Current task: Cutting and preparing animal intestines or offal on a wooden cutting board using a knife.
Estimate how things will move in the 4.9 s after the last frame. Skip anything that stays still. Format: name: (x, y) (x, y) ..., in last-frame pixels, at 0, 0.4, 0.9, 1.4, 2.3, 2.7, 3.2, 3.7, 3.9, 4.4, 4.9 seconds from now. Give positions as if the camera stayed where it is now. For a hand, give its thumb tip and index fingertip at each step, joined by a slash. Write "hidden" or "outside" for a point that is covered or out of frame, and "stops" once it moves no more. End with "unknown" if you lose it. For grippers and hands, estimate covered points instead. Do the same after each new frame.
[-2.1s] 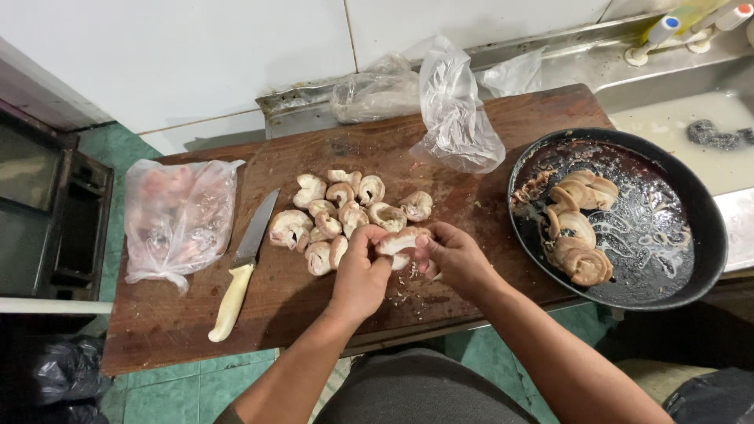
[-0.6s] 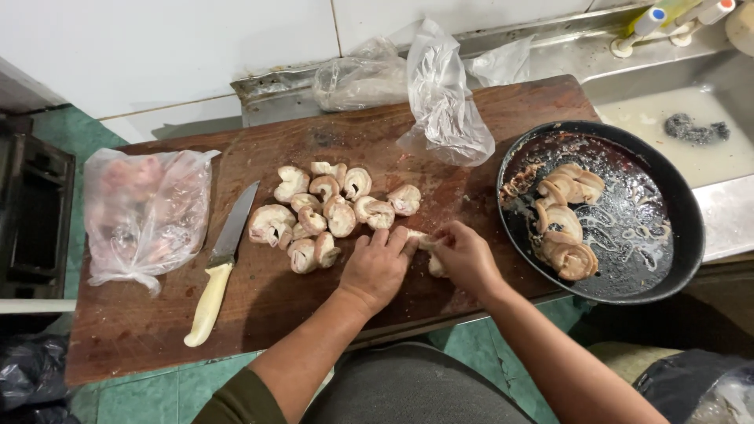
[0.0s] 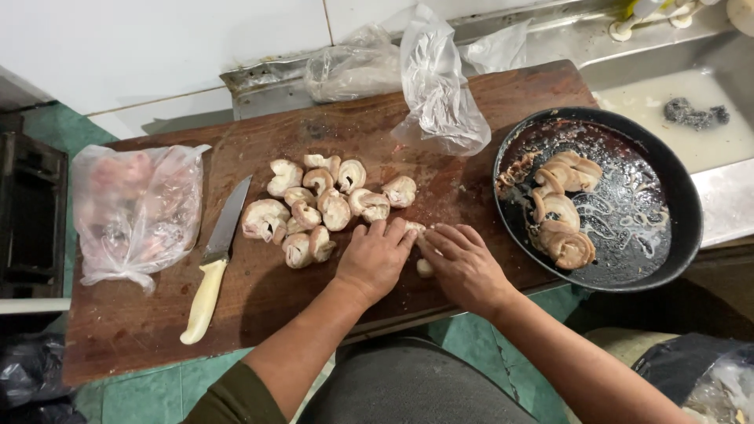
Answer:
knife with cream handle: (216, 257) (216, 257) (216, 257) (216, 257) (199, 254) (394, 269) (387, 275) (380, 275) (351, 287) (253, 315) (194, 293)
pale pink intestine section: (418, 238) (411, 238) (411, 240) (404, 243) (405, 246) (406, 246) (404, 251) (406, 267) (412, 267) (369, 245) (365, 253)
small curled intestine piece: hidden hidden hidden hidden hidden hidden hidden (381, 248) (370, 243) (344, 200) (369, 210)
left hand: (400, 251)/(411, 233) (398, 257)/(408, 239) (399, 251)/(406, 242) (383, 261)/(393, 240) (213, 305)/(190, 296) (380, 311)/(369, 278) (357, 322)/(377, 272) (355, 320)/(369, 270) (335, 330)/(338, 275) (256, 356)/(232, 309) (255, 313)/(242, 282)
right hand: (439, 269)/(420, 237) (418, 253)/(421, 246) (427, 260)/(419, 249) (410, 271)/(411, 265) (414, 269)/(416, 256) (411, 268)/(431, 250) (414, 271)/(415, 241) (415, 276)/(417, 255) (416, 280)/(417, 254) (351, 204)/(356, 183) (369, 260)/(366, 255)

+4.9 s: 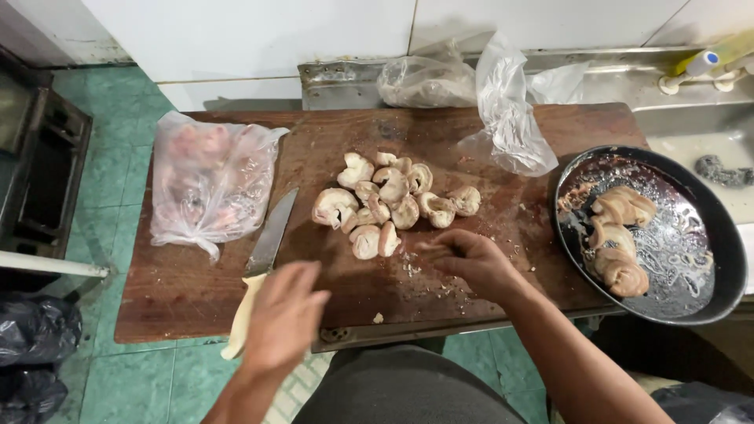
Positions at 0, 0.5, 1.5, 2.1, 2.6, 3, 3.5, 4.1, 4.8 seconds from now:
pale pink intestine section: (432, 252) (410, 276) (392, 271) (386, 257) (358, 173) (367, 169) (351, 169) stops
long coiled tan intestine: (619, 239) (619, 239) (619, 239) (619, 239) (619, 239) (619, 239) (619, 239) (611, 234) (620, 221)
left hand: (322, 295)/(314, 263) (405, 265)/(409, 270) (391, 261)/(392, 260) (382, 259)/(396, 271) (361, 187)/(356, 175) (363, 163)/(357, 157) (331, 293)/(324, 287) (316, 282)/(308, 274) (327, 281)/(318, 274)
right hand: (435, 260)/(431, 255) (425, 276)/(420, 255) (411, 267)/(401, 257) (403, 280)/(399, 266) (423, 266)/(418, 247) (482, 282)/(475, 265) (575, 287)/(575, 273) (645, 194)/(658, 181) (609, 264)/(632, 240)

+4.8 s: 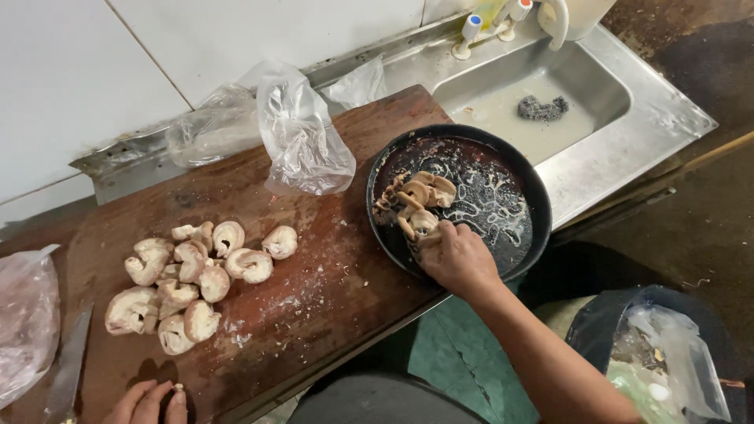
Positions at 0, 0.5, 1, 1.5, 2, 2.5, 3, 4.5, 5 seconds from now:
knife with cream handle: (66, 395) (66, 395) outside (55, 419) (219, 388) (252, 351) (253, 347) (276, 338) (238, 391)
long coiled tan intestine: (424, 214) (442, 170) (317, 195) (289, 254) (277, 263) (277, 263) (274, 258) (289, 252) (279, 255)
left hand: (177, 390)/(166, 387) (187, 394)/(176, 388) outside outside outside/(192, 379) (240, 389)/(236, 339) (244, 394)/(238, 344) (253, 378)/(268, 329) outside/(216, 385)
right hand: (425, 260)/(439, 228) (480, 159)/(465, 134) (322, 200)/(312, 176) (328, 293)/(323, 256) (304, 318)/(299, 282) (284, 331)/(289, 298) (296, 312)/(285, 303) (325, 297)/(325, 287) (328, 281)/(332, 272)

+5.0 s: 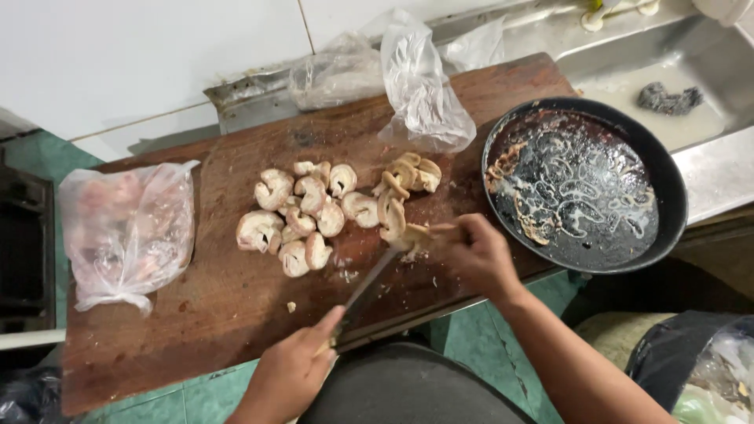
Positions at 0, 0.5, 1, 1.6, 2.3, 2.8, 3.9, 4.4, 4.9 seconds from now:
knife with cream handle: (348, 316) (288, 328) (329, 310) (383, 305) (387, 315) (389, 311) (404, 301) (403, 293) (252, 347)
long coiled tan intestine: (403, 200) (389, 201) (398, 214) (418, 203) (417, 208) (420, 213) (422, 213) (416, 211) (397, 210)
C-shaped pale intestine piece: (441, 236) (352, 251) stops
curved beige intestine piece: hidden hidden hidden hidden hidden hidden (459, 263) (454, 267) (356, 264)
left hand: (328, 353)/(337, 304) (285, 357)/(273, 313) (324, 339)/(323, 294) (375, 335)/(378, 285) (371, 350)/(377, 299) (354, 361)/(380, 310) (378, 340)/(397, 293) (372, 337)/(394, 291) (252, 390)/(238, 342)
right hand: (446, 233)/(450, 226) (421, 232)/(394, 222) (411, 276)/(400, 264) (441, 260)/(450, 257) (445, 259)/(453, 257) (456, 242)/(463, 242) (440, 277)/(460, 244) (442, 277)/(461, 245) (354, 272)/(347, 267)

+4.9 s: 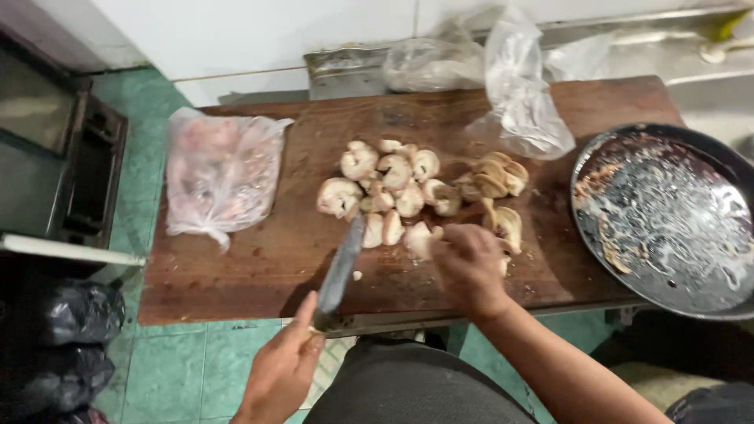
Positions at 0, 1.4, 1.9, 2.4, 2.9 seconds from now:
knife with cream handle: (328, 300) (435, 288) (499, 265) (507, 265) (513, 261)
long coiled tan intestine: (497, 200) (515, 188) (533, 205) (521, 209) (524, 208)
curved beige intestine piece: (445, 244) (411, 268) stops
left hand: (322, 339)/(315, 292) (419, 317)/(425, 272) (489, 286)/(492, 243) (493, 289)/(501, 249) (484, 294)/(507, 256)
right hand: (438, 253)/(434, 246) (539, 250)/(532, 242) (544, 259)/(552, 246) (548, 267)/(556, 269) (530, 274)/(535, 266)

